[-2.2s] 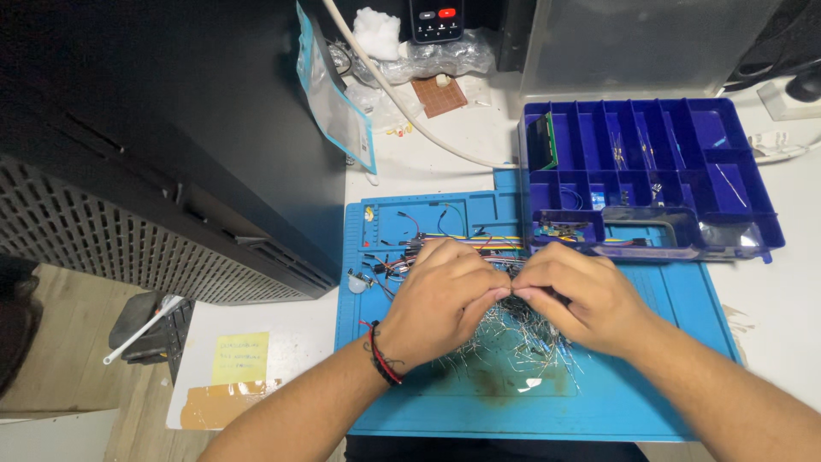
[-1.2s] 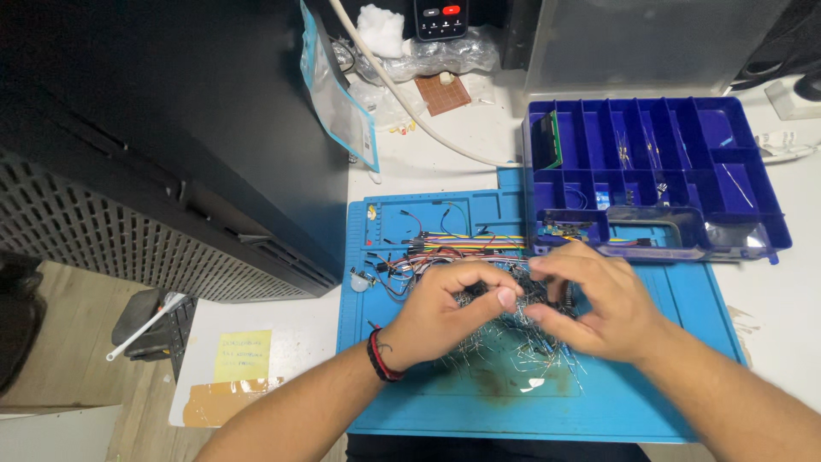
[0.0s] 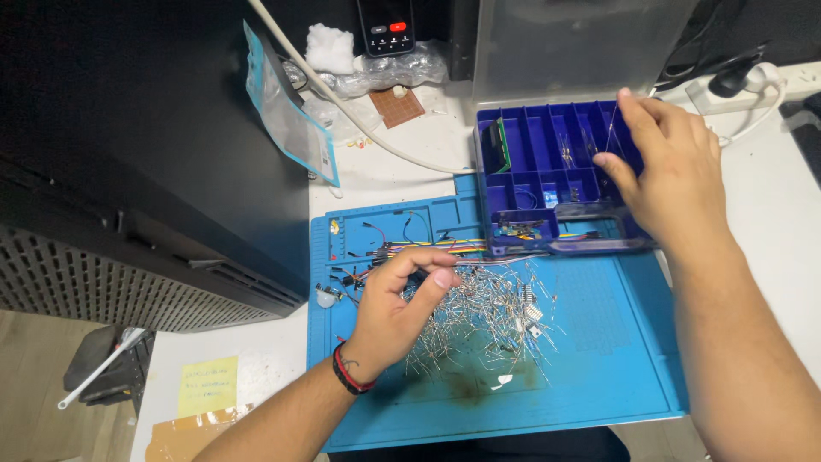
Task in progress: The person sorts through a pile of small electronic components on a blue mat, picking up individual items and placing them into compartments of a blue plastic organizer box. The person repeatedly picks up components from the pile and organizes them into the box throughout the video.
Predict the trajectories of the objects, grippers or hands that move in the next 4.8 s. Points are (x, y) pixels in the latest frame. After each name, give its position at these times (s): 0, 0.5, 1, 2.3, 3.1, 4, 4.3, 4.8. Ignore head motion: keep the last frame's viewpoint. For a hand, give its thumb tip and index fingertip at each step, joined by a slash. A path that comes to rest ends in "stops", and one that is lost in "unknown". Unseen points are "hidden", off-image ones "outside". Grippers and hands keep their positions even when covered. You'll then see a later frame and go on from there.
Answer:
small resistor with thin wire leads: (611, 127) (616, 145) (616, 145) hidden hidden hidden hidden hidden
left hand: (445, 274)/(453, 264) (437, 269)/(440, 255) (477, 314)/(475, 304) (456, 309)/(462, 300) (463, 319)/(471, 302) (465, 298)/(474, 291) (473, 298)/(474, 303) (480, 316)/(483, 318)
right hand: (600, 159)/(623, 94) (611, 164)/(658, 158) (508, 336)/(502, 329) (496, 315)/(494, 314) (490, 312)/(501, 311) (490, 294)/(488, 286) stops

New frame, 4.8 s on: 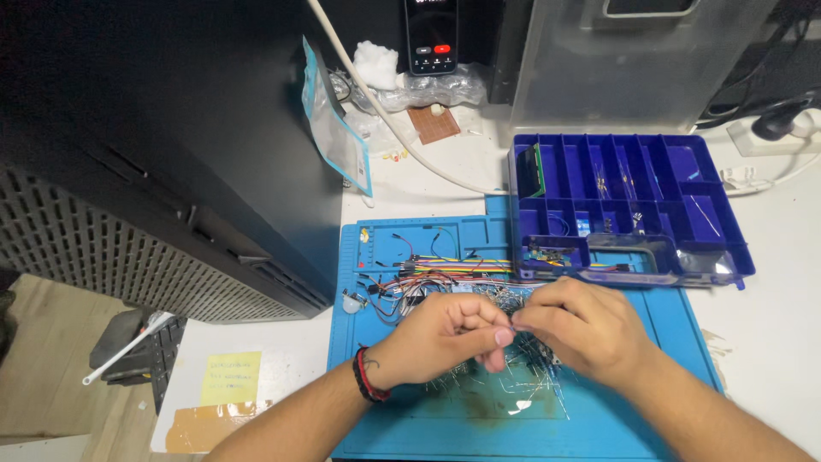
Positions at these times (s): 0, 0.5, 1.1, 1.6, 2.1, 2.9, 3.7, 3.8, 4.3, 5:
small blue resistor with wire leads: (513, 326) (551, 279) (510, 321) (512, 315) (510, 318) (510, 323) (499, 310) (496, 310) (533, 278) (695, 172)
left hand: (508, 337)/(510, 338) (500, 318)/(505, 333) (508, 326)/(509, 337) (506, 322)/(511, 319) (507, 321)/(511, 320) (508, 329)/(509, 328) (498, 315)/(498, 307) (498, 315)/(498, 309) (495, 308)/(497, 277) (466, 283)/(472, 270)
right hand: (523, 317)/(518, 314) (569, 279)/(556, 274) (523, 315)/(520, 328) (521, 312)/(507, 304) (516, 320)/(511, 316) (517, 317)/(515, 327) (496, 347)/(501, 271) (495, 347)/(499, 273) (523, 316)/(538, 246) (670, 190)/(720, 118)

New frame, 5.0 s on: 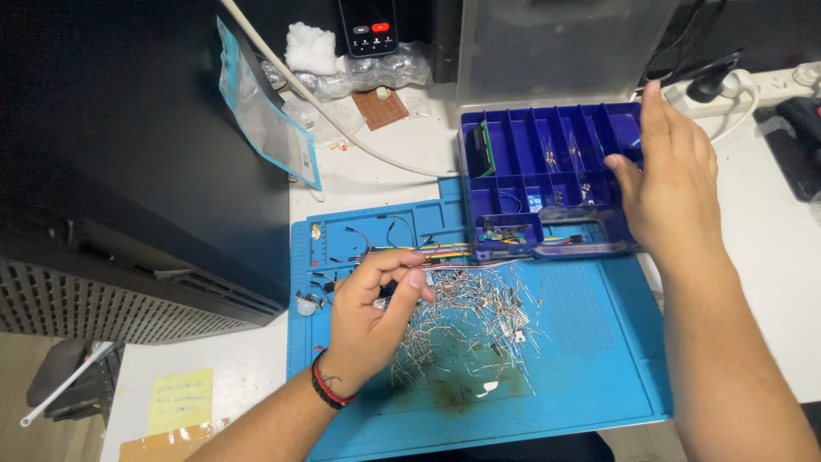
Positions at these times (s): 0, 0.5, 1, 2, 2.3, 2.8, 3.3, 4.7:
left hand: (417, 275)/(422, 260) (413, 274)/(417, 261) (427, 282)/(431, 273) (428, 273)/(432, 266) (425, 273)/(430, 266) (427, 274)/(432, 267) (431, 277)/(436, 273) (430, 280)/(436, 278)
right hand: (614, 161)/(654, 85) (609, 157)/(606, 135) (569, 139)/(568, 133) (565, 137)/(560, 124) (567, 138)/(556, 128) (561, 129)/(557, 128) (569, 136)/(561, 135) (579, 124)/(581, 129)

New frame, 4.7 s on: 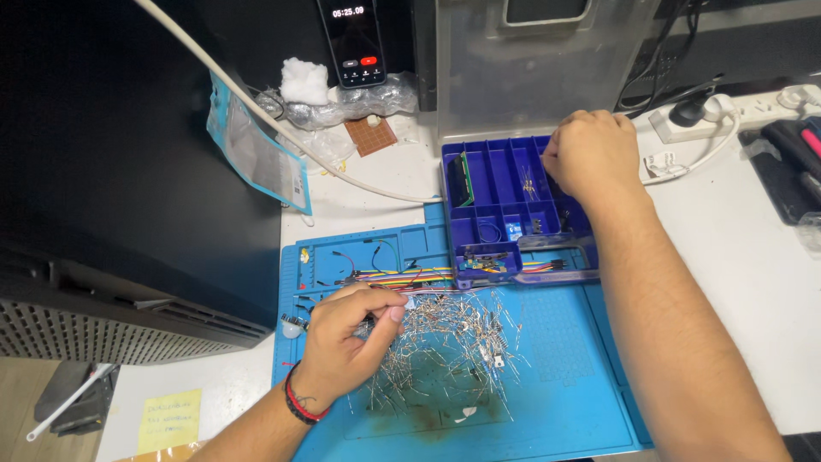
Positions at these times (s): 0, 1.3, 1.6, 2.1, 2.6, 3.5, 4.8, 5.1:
small resistor with thin wire leads: hidden hidden hidden hidden (414, 339) (415, 306) (476, 245) (594, 166)
left hand: (399, 308)/(405, 305) (400, 310)/(408, 305) (370, 299)/(385, 284) (345, 294)/(374, 283) (355, 293)/(381, 285) (404, 310)/(407, 305) (401, 304)/(400, 310) (406, 307)/(403, 312)
right hand: (559, 150)/(562, 155) (594, 179)/(596, 191) (555, 154)/(581, 159) (416, 353)/(417, 334) (420, 344)/(420, 336) (428, 312)/(425, 297) (483, 248)/(477, 242) (600, 170)/(601, 164)

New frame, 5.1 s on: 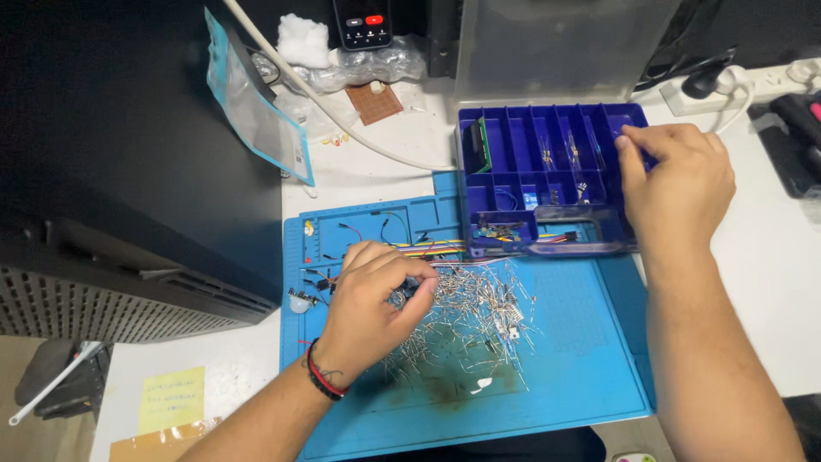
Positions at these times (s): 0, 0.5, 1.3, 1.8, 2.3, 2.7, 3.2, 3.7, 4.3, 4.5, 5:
small tan resistor with wire leads: hidden hidden (448, 288) (443, 285) (445, 282) (447, 286) (454, 297) (455, 308) (452, 297) (451, 293) (450, 290)
left hand: (433, 278)/(429, 283) (435, 283)/(434, 287) (440, 288)/(443, 281) (433, 288)/(435, 287) (435, 287)/(437, 283) (435, 290)/(441, 286) (442, 296)/(448, 290) (449, 305)/(449, 304) (446, 298)/(453, 295) (446, 299)/(450, 294) (445, 296)/(446, 287)
right hand: (625, 138)/(627, 131) (477, 324)/(477, 255) (452, 292)/(454, 287) (450, 283)/(447, 282) (451, 280)/(452, 281) (453, 283)/(455, 286) (460, 296)/(462, 295) (458, 308)/(465, 310) (458, 295)/(457, 296) (459, 290)/(458, 293) (457, 285)/(456, 284)

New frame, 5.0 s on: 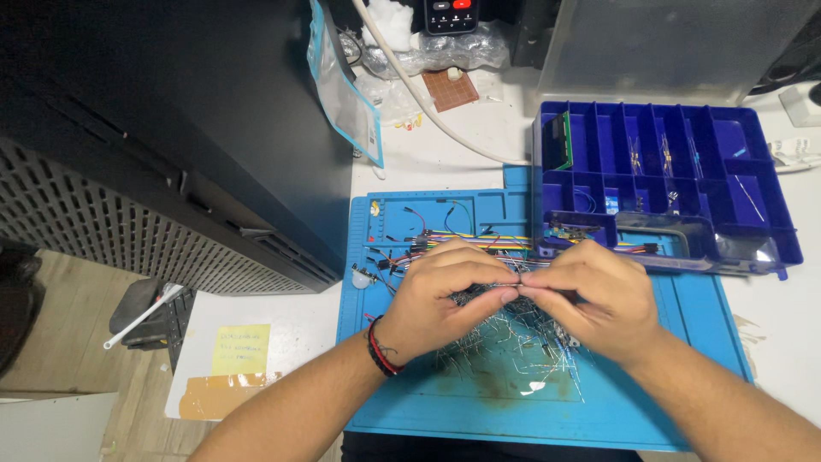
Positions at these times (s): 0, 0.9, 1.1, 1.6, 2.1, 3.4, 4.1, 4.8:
small tan resistor with wire leads: (520, 285) (522, 293) (522, 293) (522, 293) (523, 295) (522, 289) (519, 289) (692, 142)
right hand: (526, 281)/(525, 280) (527, 290)/(528, 294) (525, 292)/(528, 294) (526, 289)/(529, 293) (529, 290)/(530, 296) (534, 282)/(532, 287) (529, 281)/(519, 283) (712, 148)/(711, 138)

